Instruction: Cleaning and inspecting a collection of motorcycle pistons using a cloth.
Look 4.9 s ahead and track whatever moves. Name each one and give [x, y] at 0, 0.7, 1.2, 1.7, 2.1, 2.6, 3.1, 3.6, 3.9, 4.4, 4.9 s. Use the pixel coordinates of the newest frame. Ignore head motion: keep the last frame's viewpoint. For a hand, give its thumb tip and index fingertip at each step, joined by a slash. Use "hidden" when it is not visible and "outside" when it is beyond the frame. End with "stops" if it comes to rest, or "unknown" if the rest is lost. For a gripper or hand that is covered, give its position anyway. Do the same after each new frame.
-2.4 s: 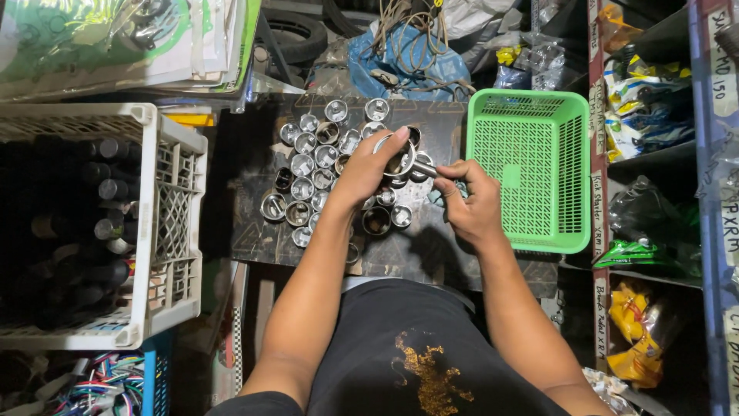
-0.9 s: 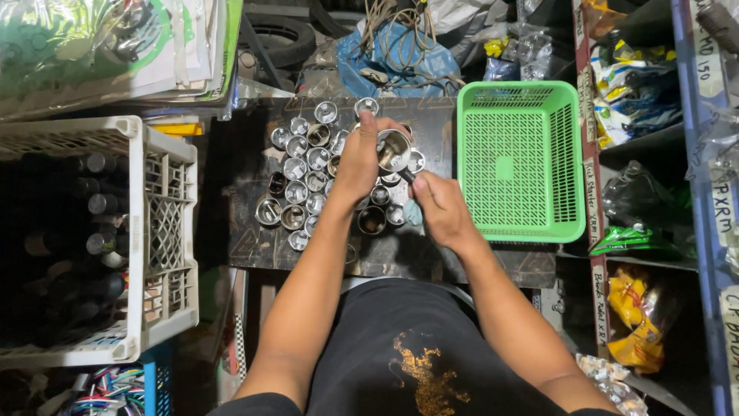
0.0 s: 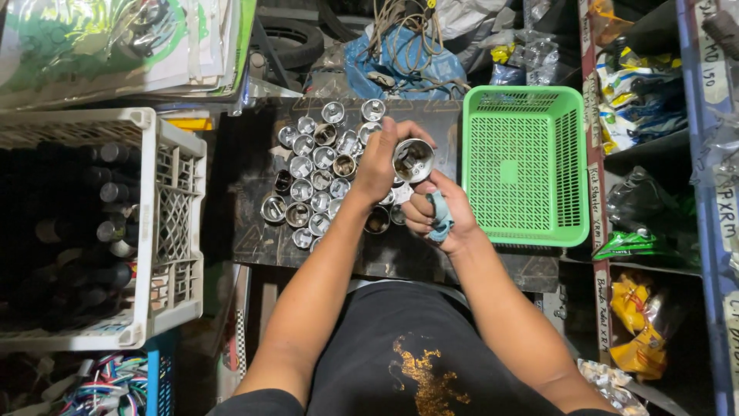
silver piston with stained interior: [412, 159] [405, 169] [404, 177] [376, 167] [425, 177] [494, 162] [488, 113] stops
shiny silver piston: [416, 155] [416, 155] [416, 155] [416, 155] [416, 155] [416, 155] [416, 155] [416, 155] [417, 158] [406, 177] [401, 148]
light blue cloth: [439, 216] [434, 192] [419, 216] [408, 206] [428, 210] [490, 186] [475, 166] [455, 181] [418, 202] [407, 211] [429, 124]
left hand: [386, 119]/[433, 148] [371, 123]/[430, 154] [371, 135]/[425, 160] [349, 130]/[394, 150] [435, 152]/[432, 150] [485, 147]/[476, 144] [498, 154]/[485, 145] [447, 154]/[448, 153] [408, 181]/[398, 171] [399, 168]/[391, 164] [383, 122]/[396, 133]
right hand: [435, 166]/[435, 192] [413, 184]/[416, 184] [405, 192]/[413, 185] [408, 181]/[410, 173] [428, 183]/[435, 166] [497, 164]/[500, 159] [480, 150]/[498, 123] [457, 152]/[454, 139] [419, 182]/[424, 156] [407, 195]/[413, 174] [446, 127]/[452, 95]

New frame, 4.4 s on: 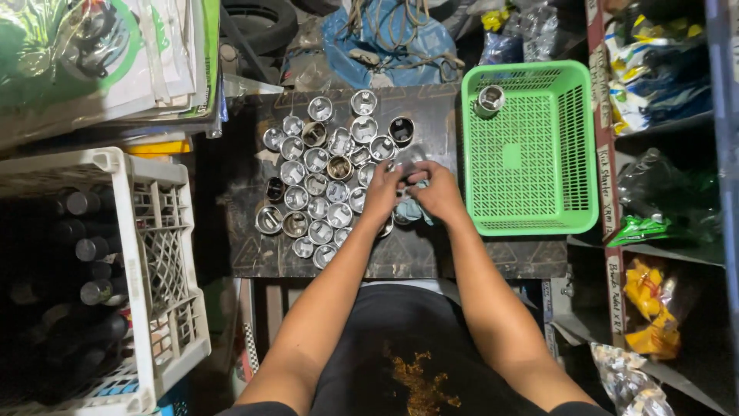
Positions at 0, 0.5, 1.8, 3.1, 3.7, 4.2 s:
shiny silver piston: [408, 174] [403, 153] [412, 142] [415, 144] [473, 139] [521, 132]
light blue cloth: [411, 209] [434, 128] [441, 168] [437, 137] [492, 132] [542, 130]
left hand: [399, 167]/[390, 161] [381, 129]/[395, 135] [449, 170]/[407, 106] [422, 169]/[411, 104] [481, 165]/[473, 104] [521, 161]/[515, 100]
right hand: [410, 193]/[414, 170] [453, 131]/[457, 94] [422, 173]/[433, 128] [427, 143]/[438, 124] [512, 121]/[502, 114] [555, 116]/[544, 107]

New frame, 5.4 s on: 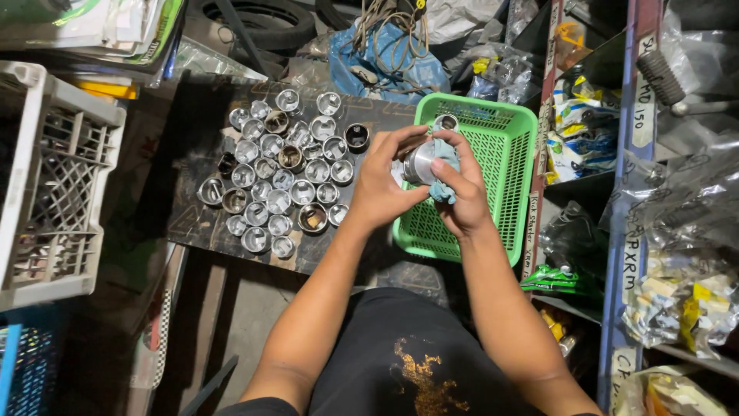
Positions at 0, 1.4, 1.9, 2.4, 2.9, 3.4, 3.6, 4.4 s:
shiny silver piston: [423, 163] [424, 163] [398, 155] [326, 165] [282, 154] [271, 151] [282, 154] [293, 150]
light blue cloth: [445, 171] [448, 169] [417, 167] [336, 165] [292, 151] [276, 164] [307, 154] [308, 160]
left hand: [428, 188]/[424, 128] [438, 189]/[425, 133] [412, 166]/[401, 120] [327, 156]/[342, 138] [280, 127]/[290, 135] [266, 118]/[271, 136] [279, 124]/[277, 146] [287, 118]/[304, 134]
right hand: [436, 159]/[439, 132] [456, 145]/[437, 133] [403, 179]/[410, 151] [332, 142]/[324, 145] [279, 151]/[286, 124] [244, 180]/[279, 129] [300, 140]/[311, 147] [272, 175]/[298, 131]

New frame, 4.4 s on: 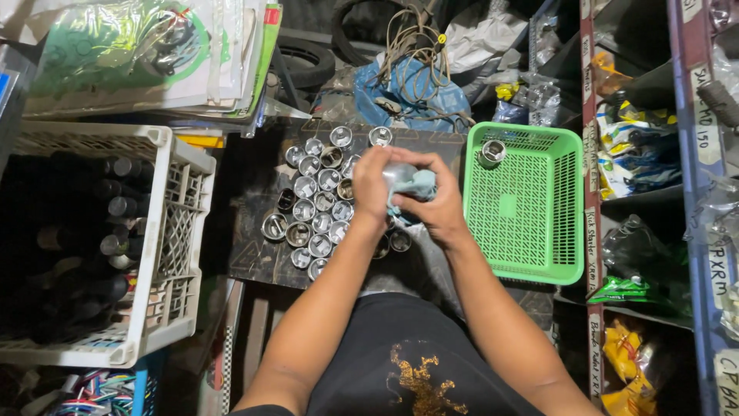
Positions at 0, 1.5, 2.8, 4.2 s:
shiny silver piston: [400, 180] [411, 183] [421, 175] [397, 176]
light blue cloth: [417, 190] [460, 183] [468, 181] [435, 186]
left hand: [393, 150]/[407, 164] [404, 149]/[419, 164] [421, 159]/[415, 155] [417, 165]/[412, 158]
right hand: [385, 205]/[401, 162] [456, 172]/[450, 159] [468, 162]/[456, 150] [417, 190]/[418, 169]

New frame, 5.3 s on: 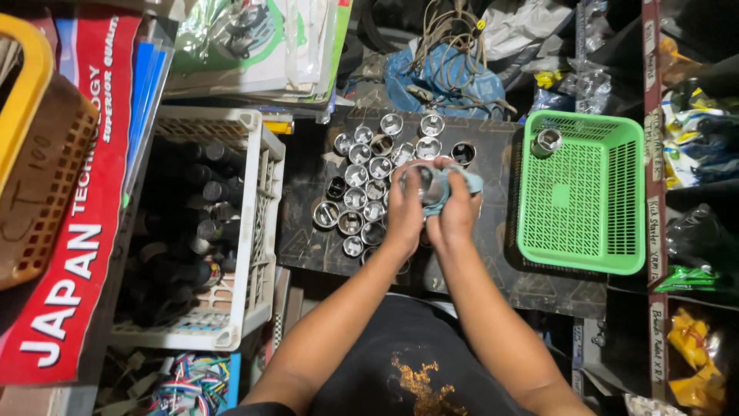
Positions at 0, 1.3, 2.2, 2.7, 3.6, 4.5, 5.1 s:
shiny silver piston: [425, 184] [522, 162] [531, 165] [524, 181] [471, 196] [562, 201] [534, 178]
light blue cloth: [453, 183] [551, 163] [561, 163] [550, 178] [479, 183] [539, 236] [526, 203]
left hand: [413, 169]/[424, 163] [521, 171]/[504, 141] [506, 149]/[511, 131] [503, 159]/[511, 168] [467, 180]/[474, 206] [559, 181]/[563, 184] [543, 186]/[541, 173]
right hand: [454, 169]/[453, 158] [530, 169]/[518, 155] [515, 171]/[532, 148] [579, 168]/[535, 173] [473, 194]/[471, 190] [538, 213]/[535, 193] [536, 185]/[535, 185]

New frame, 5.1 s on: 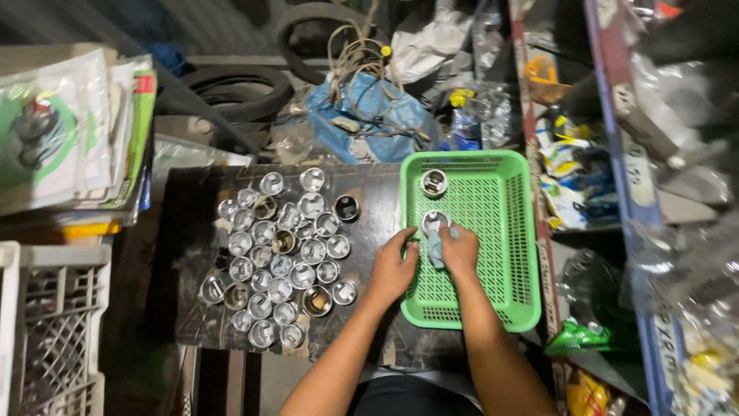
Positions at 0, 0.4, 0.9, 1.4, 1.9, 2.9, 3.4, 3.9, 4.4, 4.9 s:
dark carbon-stained piston: [346, 208] [346, 208] [346, 208] [358, 222] [302, 240] [232, 249] [240, 252] [237, 270] [250, 254] [260, 272]
light blue cloth: [436, 247] [412, 259] [370, 261] [363, 255] [324, 282] [295, 310] [319, 310] [331, 304] [336, 290] [344, 278]
left hand: [414, 247]/[417, 230] [376, 252]/[383, 237] [328, 271]/[325, 256] [316, 268]/[321, 257] [293, 248]/[298, 221] [214, 263]/[230, 218] [222, 263]/[231, 220] [225, 276]/[236, 230] [241, 259]/[247, 221] [249, 266]/[261, 232]
right hand: [443, 228]/[445, 225] [417, 238]/[413, 237] [368, 245]/[358, 218] [359, 238]/[368, 225] [313, 259]/[321, 243] [278, 262]/[283, 277] [300, 267]/[312, 292] [308, 254]/[323, 280] [316, 242]/[328, 271] [327, 228]/[339, 254]

